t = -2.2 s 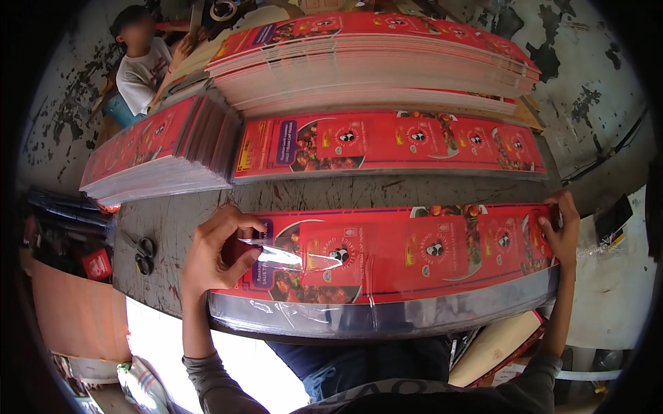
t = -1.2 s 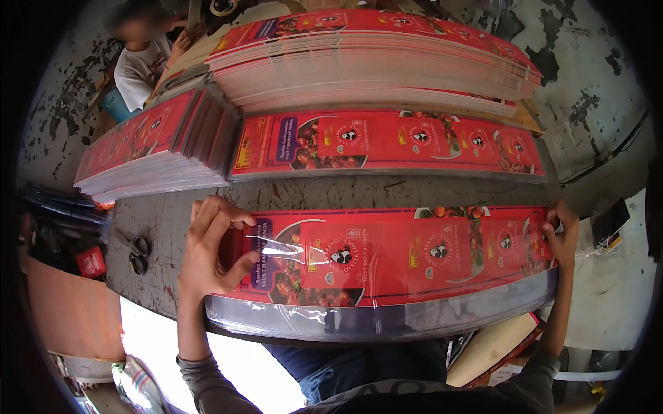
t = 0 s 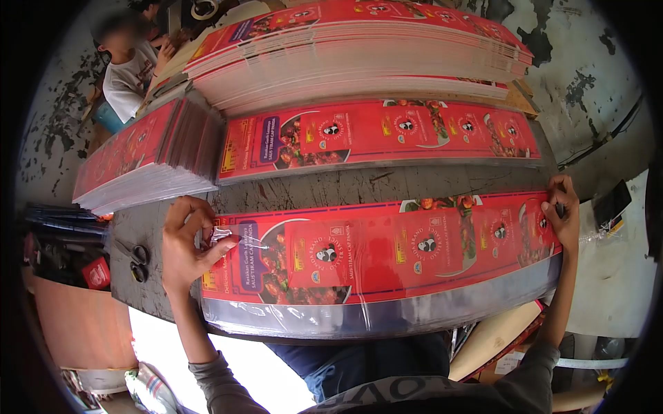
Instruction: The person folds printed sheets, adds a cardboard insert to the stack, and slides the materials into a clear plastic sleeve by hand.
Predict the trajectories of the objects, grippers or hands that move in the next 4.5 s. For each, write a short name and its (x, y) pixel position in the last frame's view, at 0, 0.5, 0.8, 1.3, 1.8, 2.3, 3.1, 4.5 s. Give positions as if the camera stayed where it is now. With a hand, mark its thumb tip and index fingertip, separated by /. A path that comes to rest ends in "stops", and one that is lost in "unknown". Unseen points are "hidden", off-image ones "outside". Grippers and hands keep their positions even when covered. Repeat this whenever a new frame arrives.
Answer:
red printed sheet in clear plastic sleeve: (383, 250) (381, 252) (378, 257) (375, 265) (375, 266) (376, 267) (376, 266) (371, 275)
right hand: (543, 205)/(556, 210) (542, 202)/(557, 208) (541, 201)/(556, 209) (542, 197)/(556, 209) (544, 194)/(556, 203) (547, 189)/(559, 201) (545, 193)/(554, 203) (543, 196)/(558, 205)

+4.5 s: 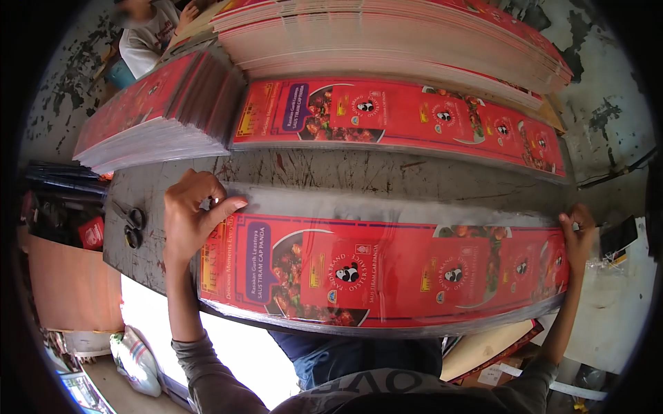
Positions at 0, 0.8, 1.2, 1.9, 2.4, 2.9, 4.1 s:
left hand: (244, 202)/(213, 204) (246, 200)/(228, 204) (243, 210)/(224, 205) (247, 201)/(231, 201) (247, 199)/(233, 200) (249, 200)/(235, 199) (249, 197)/(226, 199)

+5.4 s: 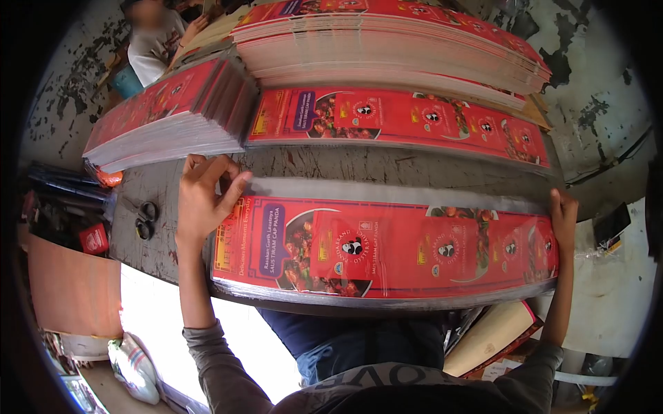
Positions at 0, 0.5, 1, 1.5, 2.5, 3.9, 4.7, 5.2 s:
red printed sheet in clear plastic sleeve: (394, 246) (394, 244) (405, 248) (410, 248) (408, 265) (411, 123) stops
left hand: (246, 173)/(229, 180) (175, 251)/(198, 245) (183, 265)/(201, 253) (273, 282)/(289, 247) (241, 324)/(245, 274) (307, 148)/(304, 102) (305, 148)/(310, 103) (311, 151)/(309, 102)
right hand: (552, 188)/(557, 205) (551, 188)/(553, 204) (543, 250)/(541, 249) (510, 296)/(510, 290) (552, 332)/(555, 284) (533, 119)/(546, 130) (530, 129)/(543, 136) (536, 118)/(539, 132)

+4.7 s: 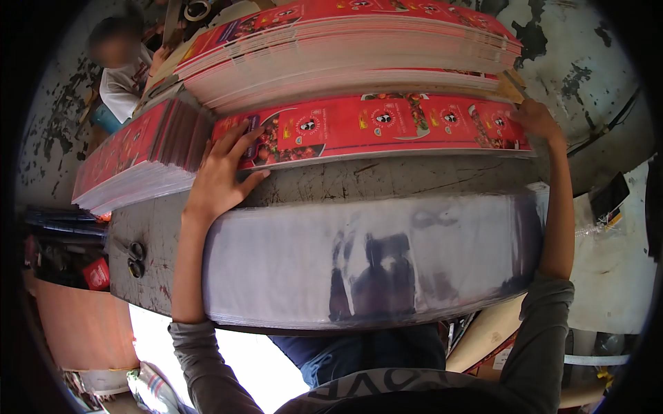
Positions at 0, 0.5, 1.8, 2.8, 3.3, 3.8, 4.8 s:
stack of sleeved red printed sheets: (363, 130) (363, 130) (361, 130) (372, 125) (373, 114) (373, 113) (370, 119)
left hand: (262, 174)/(259, 128) (268, 176)/(259, 126) (268, 170)/(253, 133) (230, 142)/(212, 119) (207, 132)/(202, 118) (191, 122)/(196, 110) (186, 133)/(196, 114)
right hand: (507, 110)/(523, 115) (512, 97)/(518, 111) (507, 89)/(505, 100) (565, 100)/(552, 97) (556, 83)/(552, 93) (537, 84)/(539, 73) (436, 133)/(418, 87)

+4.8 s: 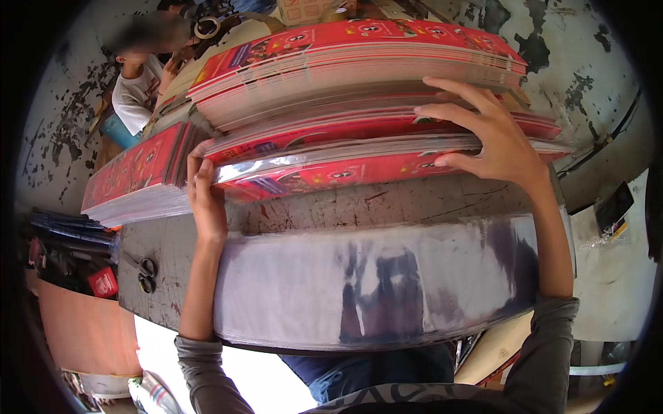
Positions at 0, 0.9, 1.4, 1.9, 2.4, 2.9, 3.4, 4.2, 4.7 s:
left hand: (201, 159)/(210, 139) (175, 162)/(209, 132) (213, 163)/(217, 136) (233, 176)/(217, 138) (194, 171)/(215, 137) (199, 171)/(217, 137) (205, 171)/(216, 135) (211, 160)/(217, 140) (213, 157)/(208, 140)
right hand: (444, 162)/(428, 118) (458, 146)/(457, 96) (487, 143)/(480, 96) (554, 135)/(557, 113) (560, 119)/(562, 125) (560, 119)/(560, 131) (563, 121)/(559, 128) (545, 135)/(543, 112) (555, 119)/(544, 101)

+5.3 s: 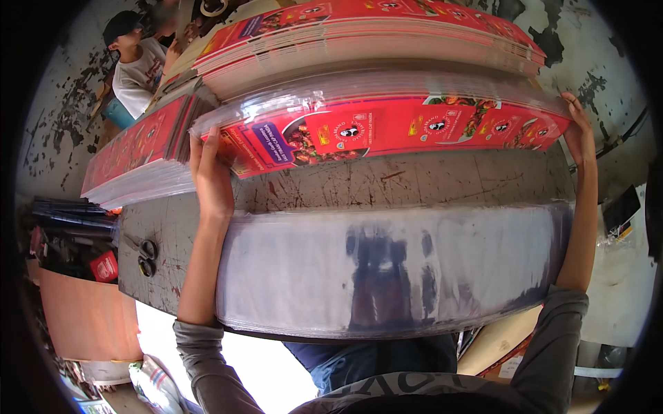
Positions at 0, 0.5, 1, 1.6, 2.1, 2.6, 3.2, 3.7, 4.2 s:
stack of sleeved red printed sheets: (390, 118) (393, 118) (404, 116) (402, 120) (398, 120) (396, 120) stops
right hand: (571, 105)/(561, 94) (564, 107)/(567, 104) (576, 104)/(576, 106) (489, 105)/(492, 83) (483, 110)/(493, 92) stops

